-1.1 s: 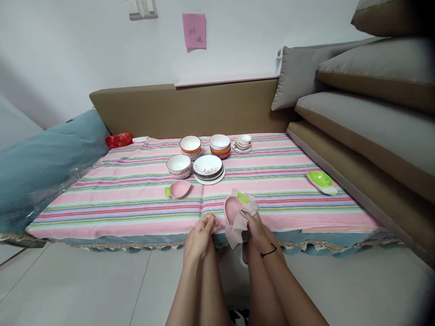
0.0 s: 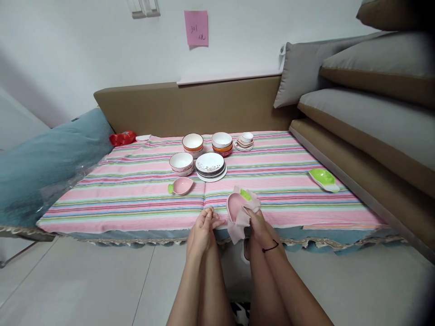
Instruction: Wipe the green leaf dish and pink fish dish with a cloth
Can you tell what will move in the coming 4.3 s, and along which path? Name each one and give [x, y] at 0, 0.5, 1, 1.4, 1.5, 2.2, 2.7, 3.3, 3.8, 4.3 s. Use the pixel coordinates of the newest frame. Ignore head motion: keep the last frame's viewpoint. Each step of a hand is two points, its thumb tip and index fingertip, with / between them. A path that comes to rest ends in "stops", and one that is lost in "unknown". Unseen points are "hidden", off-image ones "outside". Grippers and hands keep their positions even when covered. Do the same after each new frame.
pink dish with green leaf handle: [237, 206] [237, 205] [238, 205] [237, 205] [237, 204] [238, 203] [239, 203] [236, 205] [245, 206] [224, 190]
thin white cloth: [239, 224] [239, 223] [240, 223] [239, 223] [240, 223] [241, 219] [239, 218] [239, 218] [248, 217] [233, 208]
left hand: [212, 212]/[214, 211] [214, 212]/[214, 213] [208, 210]/[214, 213] [215, 214]/[217, 215] [216, 214]/[218, 215] [232, 243]/[234, 240] [223, 208]/[222, 215] [225, 209]/[227, 204] [242, 212]/[239, 202] [213, 188]/[219, 188]
right hand: [243, 206]/[243, 200] [243, 206]/[243, 200] [243, 206]/[243, 200] [243, 206]/[243, 200] [243, 206]/[243, 199] [245, 204]/[245, 199] [241, 207]/[244, 201] [241, 205]/[242, 200] [247, 205]/[253, 191] [227, 202]/[231, 191]

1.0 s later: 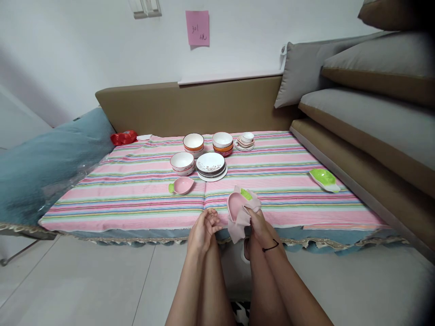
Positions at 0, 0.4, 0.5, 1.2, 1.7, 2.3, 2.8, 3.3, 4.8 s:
pink dish with green leaf handle: [238, 205] [238, 204] [238, 204] [239, 203] [240, 202] [237, 204] [246, 206] [224, 189] [229, 194]
thin white cloth: [240, 223] [240, 222] [240, 222] [241, 218] [240, 218] [240, 218] [248, 217] [233, 207] [244, 202]
left hand: [209, 209]/[214, 212] [215, 213]/[217, 215] [216, 213]/[218, 214] [232, 243]/[235, 240] [223, 208]/[222, 214] [226, 209]/[227, 203] [242, 212]/[239, 202] [214, 187]/[219, 187] [218, 192]/[227, 190]
right hand: [243, 206]/[244, 200] [243, 206]/[243, 200] [243, 206]/[243, 199] [245, 204]/[246, 199] [241, 207]/[244, 200] [242, 204]/[243, 200] [247, 204]/[253, 191] [227, 201]/[232, 191] [246, 186]/[244, 186]

